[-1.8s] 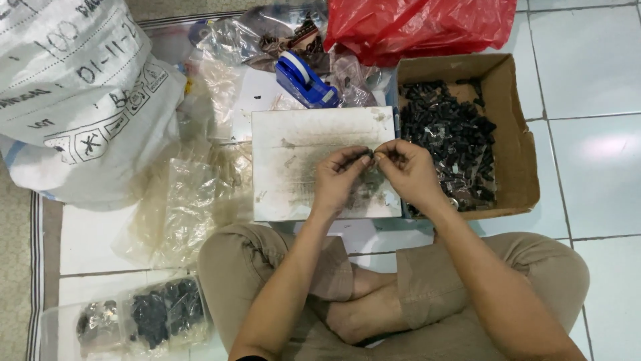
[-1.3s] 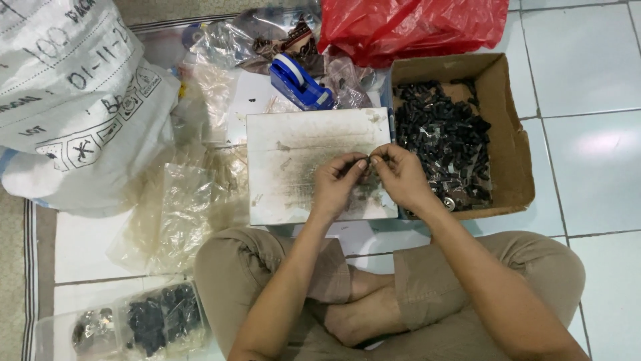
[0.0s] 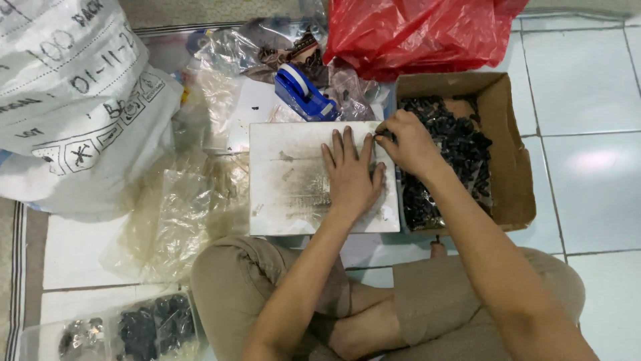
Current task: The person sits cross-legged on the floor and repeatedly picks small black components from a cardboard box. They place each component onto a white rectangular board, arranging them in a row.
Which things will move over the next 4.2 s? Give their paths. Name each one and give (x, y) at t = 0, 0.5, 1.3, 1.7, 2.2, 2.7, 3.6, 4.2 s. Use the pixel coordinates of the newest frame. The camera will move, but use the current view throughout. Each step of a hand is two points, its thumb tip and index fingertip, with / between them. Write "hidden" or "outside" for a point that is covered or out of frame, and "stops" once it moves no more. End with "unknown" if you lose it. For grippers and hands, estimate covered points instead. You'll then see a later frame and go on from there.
small black component: (376, 135) (377, 136) (389, 137) stops
small black component: hidden hidden hidden hidden hidden hidden (448, 220) (426, 186)
left hand: (383, 166)/(370, 136) (383, 165)/(372, 137) (414, 188)/(414, 190) (426, 185)/(425, 183) (434, 183)/(434, 181) (450, 204)/(445, 201) (446, 226)/(443, 215) (432, 195)/(430, 189)
right hand: (382, 139)/(379, 132) (383, 144)/(381, 130) (460, 196)/(461, 186) (452, 197)/(450, 188) (451, 194)/(454, 187) (442, 190)/(441, 190) (463, 228)/(459, 222) (434, 183)/(431, 182)

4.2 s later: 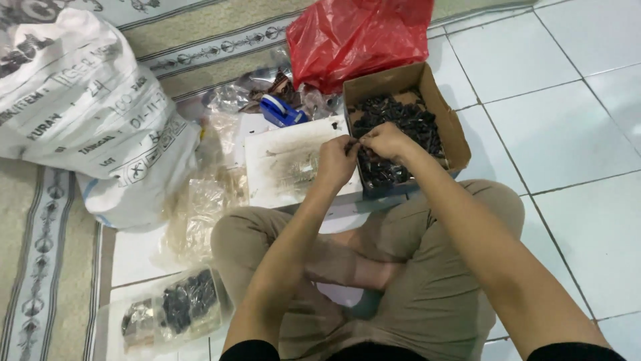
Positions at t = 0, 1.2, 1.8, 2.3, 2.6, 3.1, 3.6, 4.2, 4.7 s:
small black component: (356, 142) (334, 121) (335, 121) (339, 122) (331, 117) (323, 122) stops
left hand: (355, 144)/(357, 142) (329, 123)/(332, 118) (328, 119)/(333, 116) (333, 121)/(338, 116) (326, 118)/(328, 114) (312, 141)/(310, 126) (320, 145)/(316, 128) (320, 146)/(314, 127) (366, 149)/(368, 143)
right hand: (362, 139)/(365, 142) (343, 117)/(341, 118) (340, 124)/(338, 122) (344, 129)/(340, 129) (335, 120)/(335, 116) (326, 125)/(328, 118) (333, 126)/(333, 124) (342, 116)/(336, 108) (398, 164)/(401, 161)

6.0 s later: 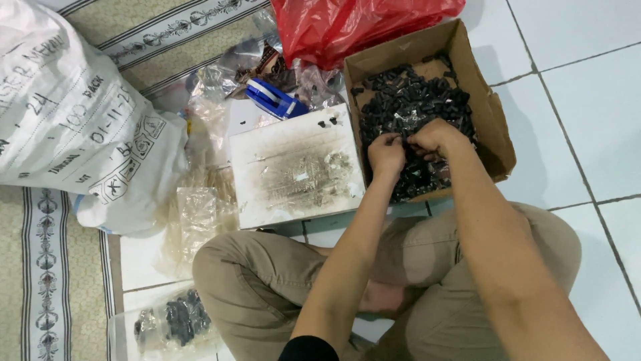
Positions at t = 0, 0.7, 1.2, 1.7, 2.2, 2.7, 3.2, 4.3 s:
left hand: (395, 138)/(396, 136) (397, 137)/(398, 135) (304, 133)/(310, 123) (308, 131)/(312, 124) (309, 129)/(313, 123) (311, 133)/(318, 126) (310, 137)/(312, 125) (301, 148)/(302, 130)
right hand: (404, 138)/(417, 143) (412, 135)/(419, 133) (334, 127)/(331, 125) (325, 123)/(324, 125) (327, 134)/(324, 134) (329, 127)/(322, 131) (327, 134)/(324, 125) (321, 126)/(319, 122)

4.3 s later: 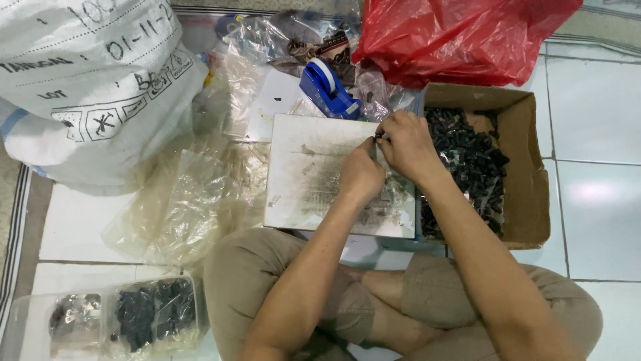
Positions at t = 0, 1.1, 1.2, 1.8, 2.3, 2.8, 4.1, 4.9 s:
left hand: (375, 161)/(372, 140) (440, 204)/(444, 201) (438, 191)/(440, 191) (442, 186)/(444, 175) (442, 181)/(443, 177) (449, 174)/(452, 172) (411, 147)/(420, 147) (422, 142)/(430, 138)
right hand: (383, 141)/(382, 136) (448, 199)/(445, 192) (451, 191)/(443, 186) (452, 182)/(445, 180) (461, 180)/(454, 185) (470, 177)/(458, 174) (426, 149)/(420, 148) (418, 151)/(410, 153)

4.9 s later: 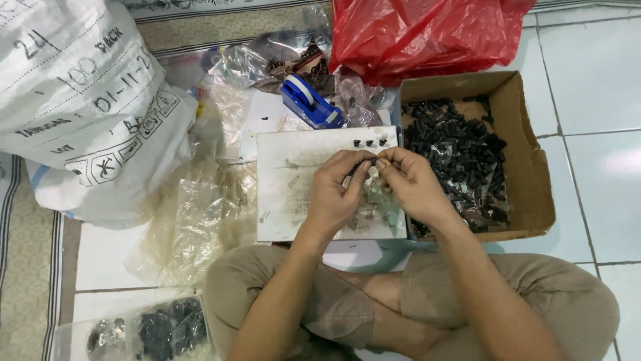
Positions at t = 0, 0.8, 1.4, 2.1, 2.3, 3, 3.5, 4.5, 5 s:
small black component: (374, 160) (371, 156) (371, 158) (367, 152) (349, 145) (344, 143) (345, 148) (350, 144) (350, 144)
left hand: (367, 158)/(376, 153) (364, 158)/(369, 149) (365, 156)/(370, 146) (359, 156)/(362, 145) (341, 149)/(340, 135) (333, 176)/(331, 152) (339, 176)/(336, 152) (434, 191)/(437, 191) (434, 178)/(434, 179)
right hand: (377, 163)/(371, 166) (380, 156)/(375, 157) (380, 159)/(371, 164) (376, 158)/(376, 145) (358, 148)/(357, 136) (350, 151)/(352, 144) (350, 154)/(349, 144) (448, 187)/(445, 179) (452, 177)/(445, 173)

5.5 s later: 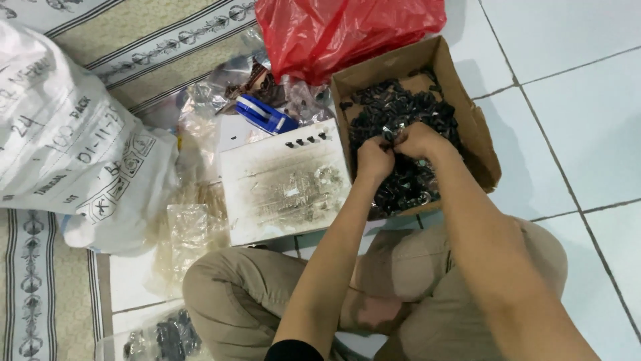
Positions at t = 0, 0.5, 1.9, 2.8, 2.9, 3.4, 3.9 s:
small black component: hidden hidden (323, 146) (311, 142) stops
left hand: (388, 148)/(388, 143) (392, 138)/(389, 139) (303, 154)/(308, 146) (304, 147)/(306, 139) (304, 147)/(305, 139) (303, 147)/(303, 140) (297, 144)/(298, 137)
right hand: (392, 151)/(398, 147) (391, 135)/(397, 137) (327, 148)/(326, 134) (318, 140)/(318, 133) (318, 139)/(319, 133) (315, 147)/(313, 140) (321, 144)/(318, 147)

